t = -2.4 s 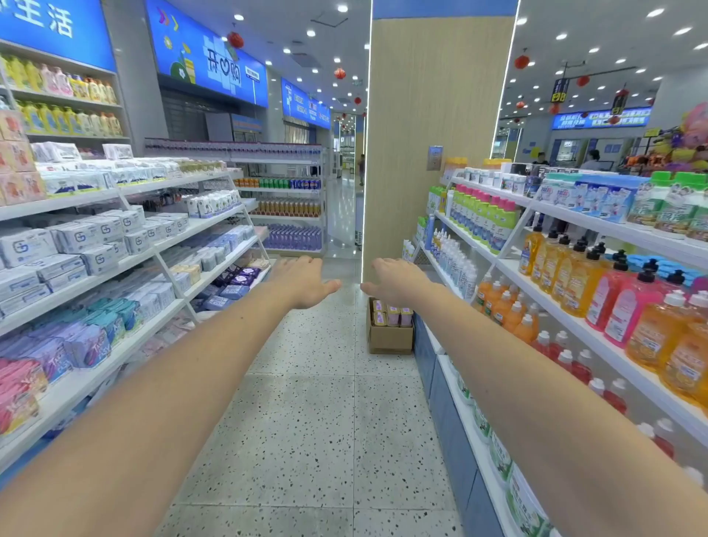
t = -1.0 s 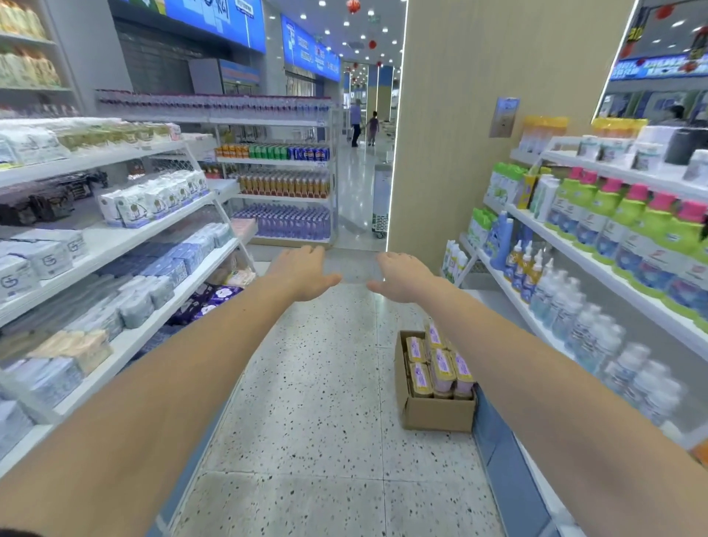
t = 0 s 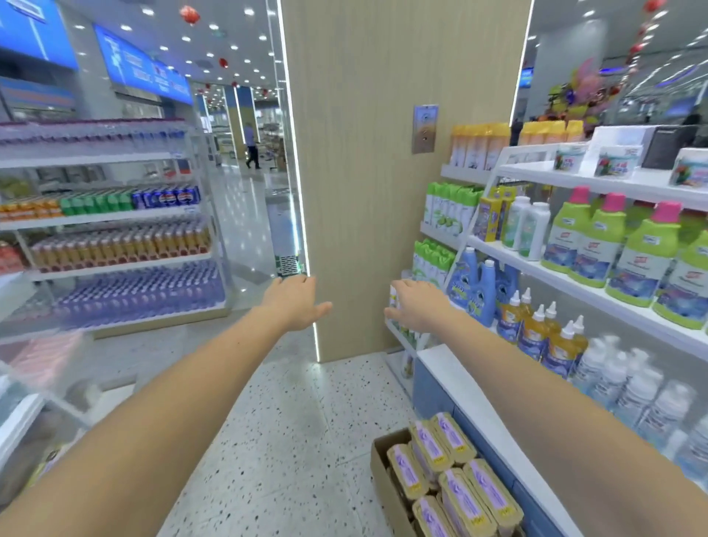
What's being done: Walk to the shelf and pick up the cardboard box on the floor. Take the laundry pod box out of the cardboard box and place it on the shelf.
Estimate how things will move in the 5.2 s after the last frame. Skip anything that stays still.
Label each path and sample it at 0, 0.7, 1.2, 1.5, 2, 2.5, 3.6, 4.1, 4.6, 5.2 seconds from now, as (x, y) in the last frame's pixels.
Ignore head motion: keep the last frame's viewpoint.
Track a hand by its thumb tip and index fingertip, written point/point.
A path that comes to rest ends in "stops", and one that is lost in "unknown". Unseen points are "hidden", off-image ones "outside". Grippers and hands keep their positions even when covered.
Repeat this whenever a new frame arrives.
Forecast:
purple laundry pod tub with gold lid: (430, 447) (430, 447) (430, 447) (430, 447) (430, 447) (430, 447) (425, 443) (446, 405) (474, 392) (479, 395)
purple laundry pod tub with gold lid: (467, 503) (467, 503) (467, 503) (467, 503) (467, 503) (467, 503) (461, 502) (488, 462) (519, 440) (519, 439)
left hand: (330, 301)/(311, 279) (423, 227)/(420, 211) (457, 243)/(469, 222) (459, 290)/(470, 270) (443, 365)/(450, 351) (424, 414)/(424, 402) (421, 423)/(416, 430) (442, 382)/(439, 386) (469, 370)/(467, 374) (472, 372)/(473, 378)
right hand: (384, 307)/(398, 289) (466, 243)/(484, 232) (496, 267)/(527, 263) (496, 325)/(524, 326) (485, 417)/(507, 420) (484, 498)/(501, 512) (485, 524)/outside (521, 476)/(516, 493) (551, 451)/(558, 469) (559, 453)/(561, 468)

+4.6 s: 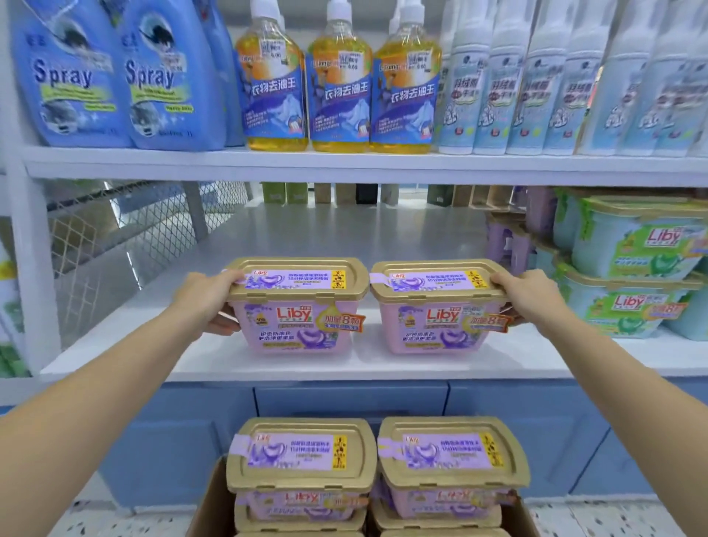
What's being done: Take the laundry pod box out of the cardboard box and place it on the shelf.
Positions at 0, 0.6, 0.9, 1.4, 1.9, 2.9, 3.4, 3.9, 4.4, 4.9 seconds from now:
purple laundry pod tub with gold lid: (438, 304) (431, 306) (430, 317) stops
purple laundry pod tub with gold lid: (301, 465) (301, 465) (301, 465) (300, 463) (300, 464) (276, 278) (295, 236) (297, 243) stops
purple laundry pod tub with gold lid: (452, 463) (452, 463) (452, 463) (448, 464) (448, 465) (485, 268) (442, 233) (442, 243) stops
left hand: (248, 273)/(243, 293) (253, 277)/(254, 297) (246, 316)/(241, 317) (257, 453)/(251, 456) (250, 453)/(259, 473) (197, 236)/(208, 257) (232, 200)/(238, 224) (240, 202)/(251, 233) (226, 263)/(227, 271) (303, 339)/(270, 320)
right hand: (484, 273)/(494, 298) (488, 269)/(482, 298) (503, 320)/(496, 326) (496, 444)/(503, 434) (501, 442)/(498, 477) (545, 224)/(551, 257) (506, 190)/(513, 215) (494, 203)/(495, 229) (488, 257)/(505, 264) (432, 339)/(461, 324)

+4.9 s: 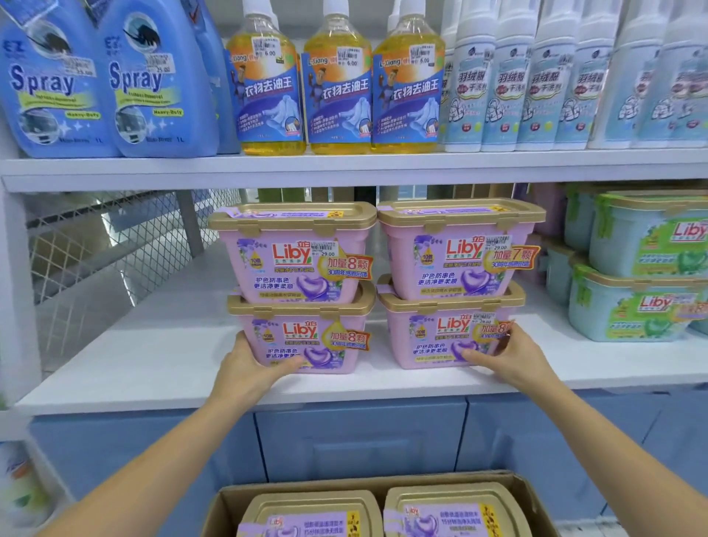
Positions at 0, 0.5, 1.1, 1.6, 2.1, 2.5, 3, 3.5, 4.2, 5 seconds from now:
purple laundry pod tub with gold lid: (301, 331) (314, 327) (364, 285) (379, 271) stops
purple laundry pod tub with gold lid: (450, 327) (451, 321) (475, 282) (482, 271) (483, 268) stops
purple laundry pod tub with gold lid: (293, 252) (291, 250) (353, 225) (372, 216) (374, 216) (380, 216) stops
purple laundry pod tub with gold lid: (459, 248) (456, 243) (482, 221) (493, 214) stops
purple laundry pod tub with gold lid: outside outside outside outside outside outside outside outside outside (270, 425)
purple laundry pod tub with gold lid: outside outside outside outside outside outside outside outside outside (482, 395)
left hand: (308, 357)/(270, 337) (315, 348)/(280, 339) (360, 302)/(331, 299) (375, 289)/(346, 286) (374, 291)/(346, 290) (357, 313)/(321, 292) (274, 436)/(243, 386) outside outside (193, 397)/(211, 427)
right hand: (449, 352)/(477, 333) (454, 346)/(473, 336) (476, 301)/(502, 311) (487, 292)/(495, 279) (492, 292)/(501, 275) (503, 311)/(526, 282) (519, 454)/(530, 401) outside outside (549, 351)/(553, 383)

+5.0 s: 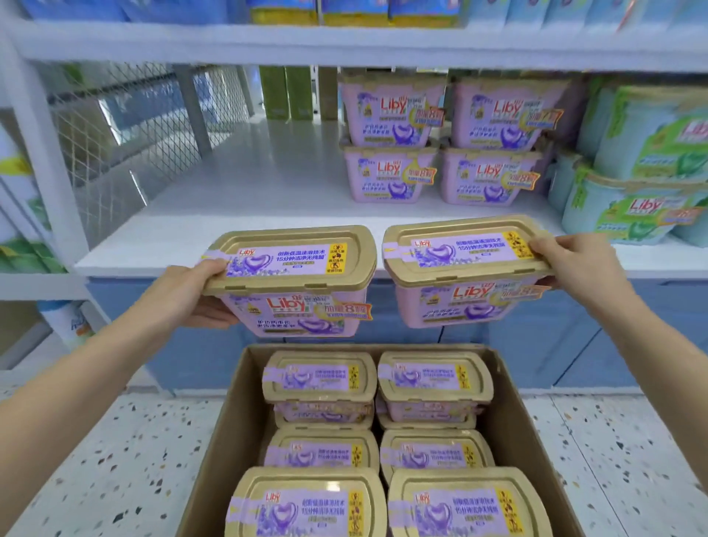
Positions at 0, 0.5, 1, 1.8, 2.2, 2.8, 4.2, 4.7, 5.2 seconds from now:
purple laundry pod tub with gold lid: (291, 279) (306, 208) stops
purple laundry pod tub with gold lid: (468, 269) (454, 206) (443, 207) stops
purple laundry pod tub with gold lid: (320, 383) (320, 383) (320, 383) (320, 383) (320, 383) (316, 382) (275, 211) (304, 129) (312, 138)
purple laundry pod tub with gold lid: (435, 383) (435, 383) (435, 383) (435, 383) (435, 383) (433, 382) (472, 191) (465, 133) (461, 143)
left hand: (226, 257)/(242, 282) (254, 184)/(259, 213) (259, 179)/(263, 208) (245, 203)/(251, 226) (272, 359)/(261, 341) (282, 377)/(284, 389) (198, 170)/(206, 207) (246, 89)/(249, 131) (254, 83)/(260, 138)
right hand: (531, 234)/(530, 262) (507, 172)/(506, 203) (491, 165)/(499, 198) (512, 200)/(502, 208) (484, 361)/(486, 347) (473, 376)/(479, 390) (535, 138)/(550, 163) (529, 69)/(535, 106) (537, 58)/(527, 125)

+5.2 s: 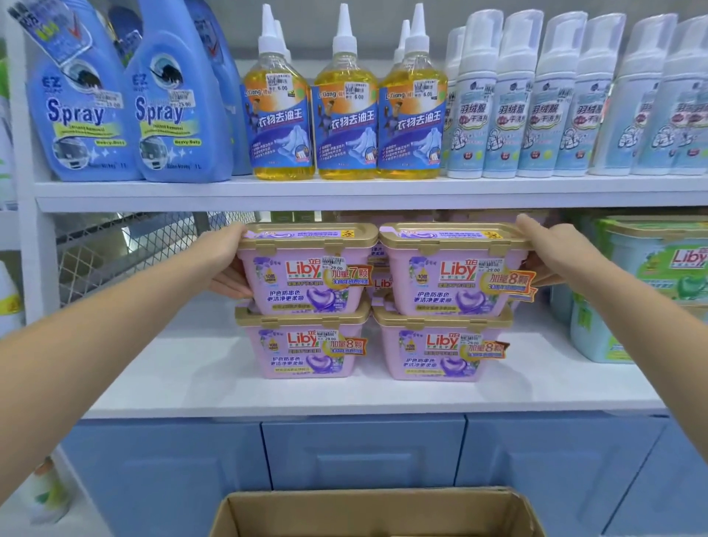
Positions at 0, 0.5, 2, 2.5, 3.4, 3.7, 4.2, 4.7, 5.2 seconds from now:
purple laundry pod tub with gold lid: (303, 341) (303, 341) (181, 318) (170, 303) (190, 294) (181, 295) stops
purple laundry pod tub with gold lid: (440, 343) (440, 343) (287, 321) (268, 302) (288, 289) (282, 291) stops
purple laundry pod tub with gold lid: (308, 267) (303, 265) (176, 255) (160, 245) (177, 239) (169, 240) stops
purple laundry pod tub with gold lid: (455, 268) (459, 265) (301, 255) (270, 243) (281, 237) stops
left hand: (252, 228)/(255, 274) (275, 361)/(246, 351) (164, 343)/(155, 325) (156, 325)/(149, 315) (171, 312)/(161, 303) (170, 321)/(158, 311) (215, 422)/(217, 397) outside outside
right hand: (518, 206)/(518, 256) (504, 353)/(502, 351) (310, 343)/(324, 343) (287, 320)/(301, 320) (301, 308)/(314, 313) (316, 326)/(338, 306) (422, 408)/(425, 380) outside outside

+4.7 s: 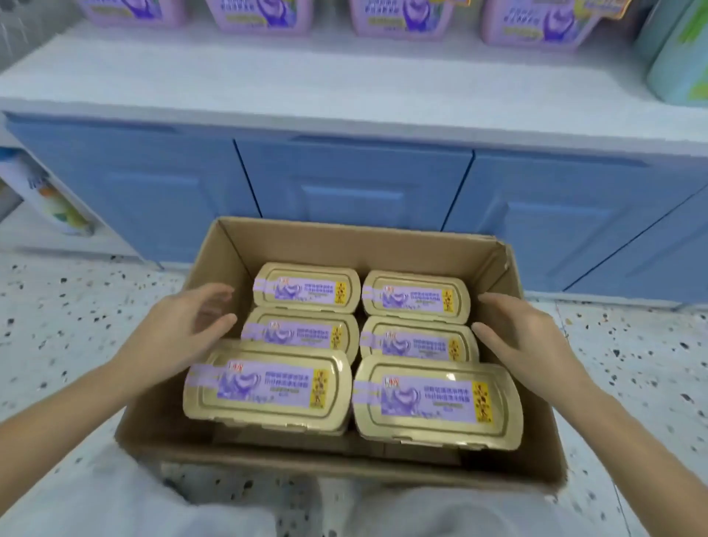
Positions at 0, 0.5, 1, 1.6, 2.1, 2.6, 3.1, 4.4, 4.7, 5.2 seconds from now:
purple laundry pod tub with gold lid: (268, 386) (269, 386) (269, 380) (271, 302) (255, 79) (273, 38) (289, 49) stops
purple laundry pod tub with gold lid: (437, 402) (432, 402) (437, 402) (458, 327) (508, 94) (496, 50) (479, 59) stops
left hand: (238, 320)/(244, 297) (222, 370)/(227, 374) (219, 365)/(226, 388) (200, 287)/(213, 318) (134, 5)/(160, 60) outside outside/(225, 18) (269, 307)/(257, 288) (268, 332)/(246, 314) (257, 333)/(256, 346)
right hand: (474, 324)/(476, 294) (476, 384)/(494, 354) (493, 404)/(500, 429) (532, 324)/(535, 365) (620, 26)/(608, 101) outside/(580, 30) outside/(538, 22) (447, 335)/(464, 313) (448, 353)/(472, 341) (455, 351)/(460, 361)

